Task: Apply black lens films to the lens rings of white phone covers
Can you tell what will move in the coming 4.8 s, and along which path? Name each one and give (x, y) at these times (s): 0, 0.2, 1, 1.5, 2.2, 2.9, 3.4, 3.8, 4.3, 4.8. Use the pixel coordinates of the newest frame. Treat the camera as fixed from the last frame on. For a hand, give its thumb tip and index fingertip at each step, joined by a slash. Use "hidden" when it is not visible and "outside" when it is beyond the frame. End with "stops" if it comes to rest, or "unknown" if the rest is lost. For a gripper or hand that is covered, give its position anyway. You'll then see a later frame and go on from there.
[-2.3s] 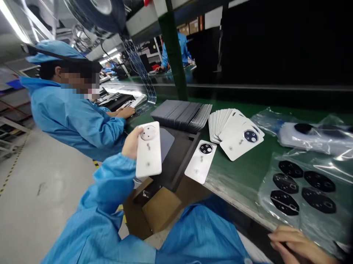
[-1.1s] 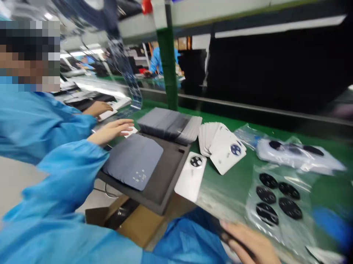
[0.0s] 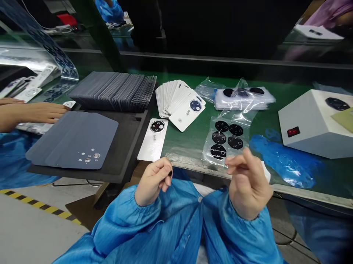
white phone cover with black lens ring: (153, 139) (153, 139) (168, 153) (176, 157) (173, 150) (173, 150) (173, 150) (173, 155) (180, 158) (181, 158)
small black lens film: (170, 174) (178, 173) (183, 156) (182, 148) (175, 181) (174, 167) (171, 165) (181, 149) (179, 145) (177, 146)
left hand: (176, 164)/(170, 178) (179, 165)/(174, 175) (177, 176)/(177, 158) (188, 188)/(184, 165) (172, 189)/(176, 187) (172, 165)/(170, 184) (171, 162)/(170, 181) (167, 161)/(171, 162) (177, 157)/(170, 141) (177, 156)/(171, 144)
right hand: (220, 180)/(217, 155) (185, 182)/(182, 166) (188, 159)/(183, 156) (183, 152)/(181, 152) (172, 195)/(180, 178) (175, 172)/(168, 164) (173, 168)/(166, 161) (184, 152)/(176, 148) (180, 144)/(180, 146) (178, 143)/(179, 147)

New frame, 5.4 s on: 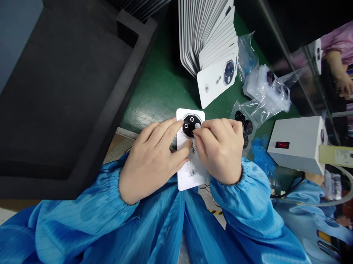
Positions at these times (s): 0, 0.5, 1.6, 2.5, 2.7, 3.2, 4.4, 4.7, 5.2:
white phone cover with black lens ring: (191, 149) (191, 149) (190, 149) (190, 139) stops
small black lens film: (194, 132) (195, 132) (196, 132) (256, 199) (262, 206) (237, 230) hidden hidden hidden
left hand: (185, 153)/(189, 141) (186, 152)/(190, 142) (186, 151)/(190, 143) (248, 195)/(271, 209) (253, 200)/(277, 215) (231, 228)/(248, 235) (127, 174)/(132, 164) (131, 169)/(135, 162) (36, 144)/(38, 142)
right hand: (200, 130)/(195, 136) (201, 130)/(196, 134) (205, 130)/(201, 133) (259, 199)/(253, 196) (264, 205)/(254, 202) (237, 229)/(232, 224) (128, 191)/(128, 188) (138, 186)/(136, 191) (146, 181)/(137, 181)

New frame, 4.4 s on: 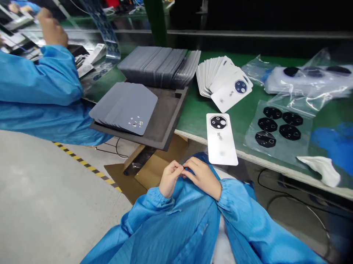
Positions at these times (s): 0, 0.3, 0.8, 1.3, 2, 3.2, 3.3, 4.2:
white phone cover with black lens ring: (221, 139) (221, 139) (221, 139) (221, 139) (204, 139) (280, 161) (305, 170) (297, 170)
left hand: (181, 164)/(183, 160) (183, 162)/(185, 160) (143, 154)/(143, 154) (156, 153)/(157, 151) (193, 164)/(187, 181) (239, 195)/(233, 209) (262, 195)/(268, 183) (280, 155)/(299, 153)
right hand: (181, 170)/(182, 170) (187, 169)/(186, 172) (193, 171)/(187, 167) (182, 171)/(181, 173) (195, 176)/(194, 177) (310, 161)/(272, 156) (302, 160)/(277, 162) (296, 163)/(282, 168)

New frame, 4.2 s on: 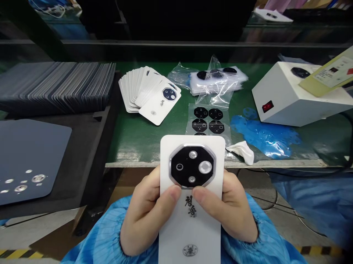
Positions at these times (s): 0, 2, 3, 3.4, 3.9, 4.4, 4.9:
white phone cover with black lens ring: (191, 203) (180, 198) (177, 201) (177, 201) (178, 199) (178, 200) (178, 203)
left hand: (180, 183)/(195, 174) (164, 168)/(165, 163) (170, 184)/(174, 176) (170, 187)/(174, 181) (166, 193)/(173, 179) (167, 191)/(170, 184) (167, 186)/(168, 182)
right hand: (194, 188)/(186, 197) (207, 204)/(184, 177) unknown

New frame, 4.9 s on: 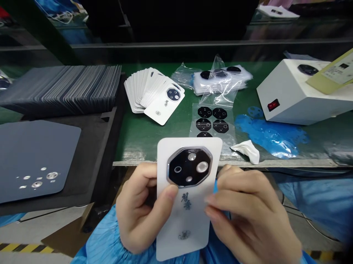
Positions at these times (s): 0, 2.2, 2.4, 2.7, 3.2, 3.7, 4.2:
white phone cover with black lens ring: (186, 198) (186, 202) (188, 203) (190, 197) (192, 182) (201, 172) (203, 171)
left hand: (175, 182)/(176, 178) (178, 183)/(181, 182) (179, 185)/(184, 183) (182, 188)/(185, 183) (178, 179)/(181, 171) (186, 187)/(195, 176) (190, 186)/(199, 188)

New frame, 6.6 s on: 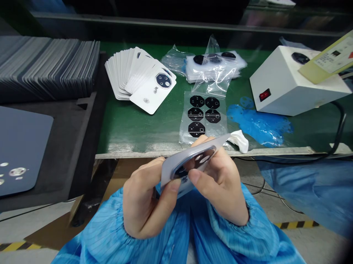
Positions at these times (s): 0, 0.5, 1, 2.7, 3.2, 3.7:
white phone cover with black lens ring: (191, 166) (185, 177) (191, 170) (116, 181) (67, 196) hidden
left hand: (175, 184)/(188, 182) (170, 175)/(169, 163) (170, 181)/(173, 165) (94, 173)/(84, 154) (62, 175)/(66, 186) unknown
right hand: (189, 169)/(191, 160) (189, 177)/(186, 141) (188, 177)/(190, 162) (137, 143)/(118, 137) (170, 151)/(160, 148) (191, 149)/(183, 143)

